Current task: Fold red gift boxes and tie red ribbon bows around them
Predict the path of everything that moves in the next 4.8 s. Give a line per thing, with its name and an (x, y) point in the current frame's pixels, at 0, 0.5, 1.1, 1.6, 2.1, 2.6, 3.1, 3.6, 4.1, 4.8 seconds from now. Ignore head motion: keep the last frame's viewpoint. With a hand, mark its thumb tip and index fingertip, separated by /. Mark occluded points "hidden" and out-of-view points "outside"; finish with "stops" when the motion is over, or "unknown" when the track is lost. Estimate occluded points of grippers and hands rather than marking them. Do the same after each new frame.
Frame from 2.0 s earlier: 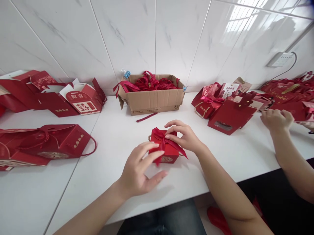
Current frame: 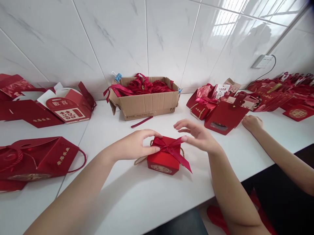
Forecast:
red gift box with gold rope handle: (164, 158) (164, 163) (162, 163) (162, 164) (162, 155) stops
red satin ribbon bow: (167, 148) (162, 152) (158, 154) (159, 154) (161, 145) (161, 144) (155, 145) (155, 141) (156, 141) (168, 144)
left hand: (159, 146)/(162, 135) (154, 150)/(152, 152) (153, 144)/(149, 151) (152, 142)/(149, 148) (153, 134)/(151, 138) (151, 134)/(151, 133) (149, 138)/(148, 139) (148, 134)/(152, 137) (147, 134)/(151, 138) (163, 141)/(162, 142)
right hand: (183, 131)/(179, 127) (170, 148)/(168, 147) (162, 152)/(166, 155) (165, 152)/(169, 155) (171, 142)/(169, 138) (175, 130)/(173, 131) (157, 143)/(163, 146) (160, 143)/(165, 147) (161, 144)/(166, 149) (177, 141)/(179, 143)

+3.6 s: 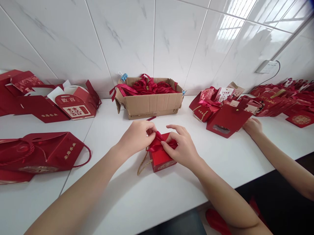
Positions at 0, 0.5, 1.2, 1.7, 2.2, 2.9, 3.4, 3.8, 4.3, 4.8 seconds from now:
red satin ribbon bow: (159, 140) (160, 140) (172, 143) (173, 144) (172, 143) (167, 143) (166, 140) (165, 138) (166, 141) (161, 141)
left hand: (153, 133)/(157, 136) (152, 133)/(156, 136) (167, 140)/(166, 141) (168, 145)/(166, 149) (169, 144)/(165, 143) (165, 131)/(160, 137) (160, 129)/(154, 135) (159, 127)/(154, 133) (162, 138)/(154, 140) (160, 143)/(151, 148)
right hand: (164, 142)/(168, 146) (165, 144)/(170, 148) (181, 140)/(182, 143) (181, 137)/(184, 140) (184, 136)/(188, 140) (182, 139)/(188, 150) (179, 142)/(188, 153) (178, 141)/(188, 151) (173, 132)/(174, 136) (163, 141)/(166, 144)

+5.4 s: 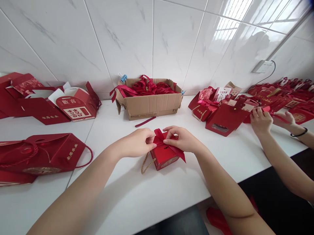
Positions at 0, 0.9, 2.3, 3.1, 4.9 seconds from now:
red satin ribbon bow: (161, 140) (165, 141) (164, 143) (163, 139) (256, 135)
left hand: (156, 145)/(146, 143) (162, 129)/(156, 133) (164, 130)/(160, 135) (160, 128)/(154, 134) (114, 211)/(107, 198)
right hand: (164, 141)/(167, 144) (180, 129)/(187, 145) (177, 137)/(184, 148) (175, 142)/(186, 148) (172, 168)/(182, 153)

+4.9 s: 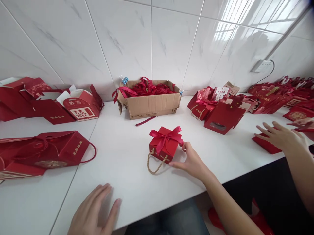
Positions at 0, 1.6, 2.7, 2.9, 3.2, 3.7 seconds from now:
red gift box with gold rope handle: (164, 146) (241, 141) stops
red gift box with red cord handle: (61, 149) (61, 149) (95, 140) (142, 139) (162, 142) (159, 142)
left hand: (115, 201)/(109, 188) (95, 202)/(97, 191) (98, 149)/(75, 133) (139, 152)/(133, 133) (155, 157)/(153, 136) (146, 151)/(141, 136)
right hand: (170, 162)/(180, 149) (195, 160)/(224, 144) (191, 161)/(200, 145) (192, 160)/(198, 146) (191, 147)/(191, 137) (167, 89)/(163, 86)

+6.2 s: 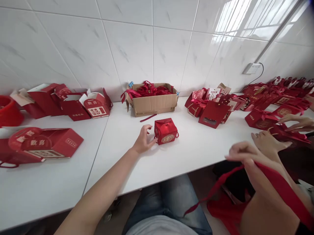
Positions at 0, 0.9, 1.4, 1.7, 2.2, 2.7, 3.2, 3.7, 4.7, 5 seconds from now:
red gift box with red cord handle: (166, 131) (163, 116) (159, 108) (159, 108) (159, 108) (162, 114) stops
long red satin ribbon: (255, 166) (179, 98) (169, 100) (164, 103) (171, 105) (170, 116) stops
left hand: (158, 138)/(154, 125) (162, 118)/(158, 117) (159, 100)/(154, 112) (163, 92)/(163, 99) (169, 105)/(161, 103) (165, 119)/(157, 115) (162, 117)/(156, 115) (158, 114)/(156, 115) (160, 112)/(157, 116) (157, 109)/(156, 112)
right hand: (247, 171)/(228, 178) (174, 95)/(176, 105) (168, 100)/(169, 109) (166, 108)/(163, 110) (168, 98)/(170, 106) (172, 114)/(178, 115) (172, 114)/(178, 117) (168, 115)/(174, 118) (166, 110)/(169, 115) (161, 110)/(161, 113)

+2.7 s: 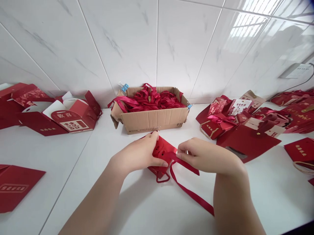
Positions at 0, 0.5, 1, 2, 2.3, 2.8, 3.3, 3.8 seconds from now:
long red satin ribbon: (178, 161) (177, 159) (175, 162) (174, 160) (174, 163) stops
left hand: (168, 165)/(155, 150) (163, 163)/(152, 153) (155, 155)/(152, 152) (159, 150)/(154, 158) (155, 146)/(152, 151) (152, 140)/(151, 137) (154, 137)/(150, 144) (152, 141)/(145, 147)
right hand: (181, 155)/(194, 163) (181, 154)/(192, 162) (174, 154)/(184, 162) (171, 145)/(174, 154) (162, 146)/(161, 152) (161, 144)/(163, 151) (158, 142)/(157, 150) (157, 144)/(155, 150)

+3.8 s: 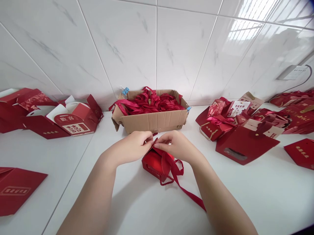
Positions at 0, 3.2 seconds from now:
red gift box with red cord handle: (158, 162) (151, 180)
long red satin ribbon: (172, 164) (133, 129)
right hand: (157, 146)/(155, 152) (152, 169)/(147, 142)

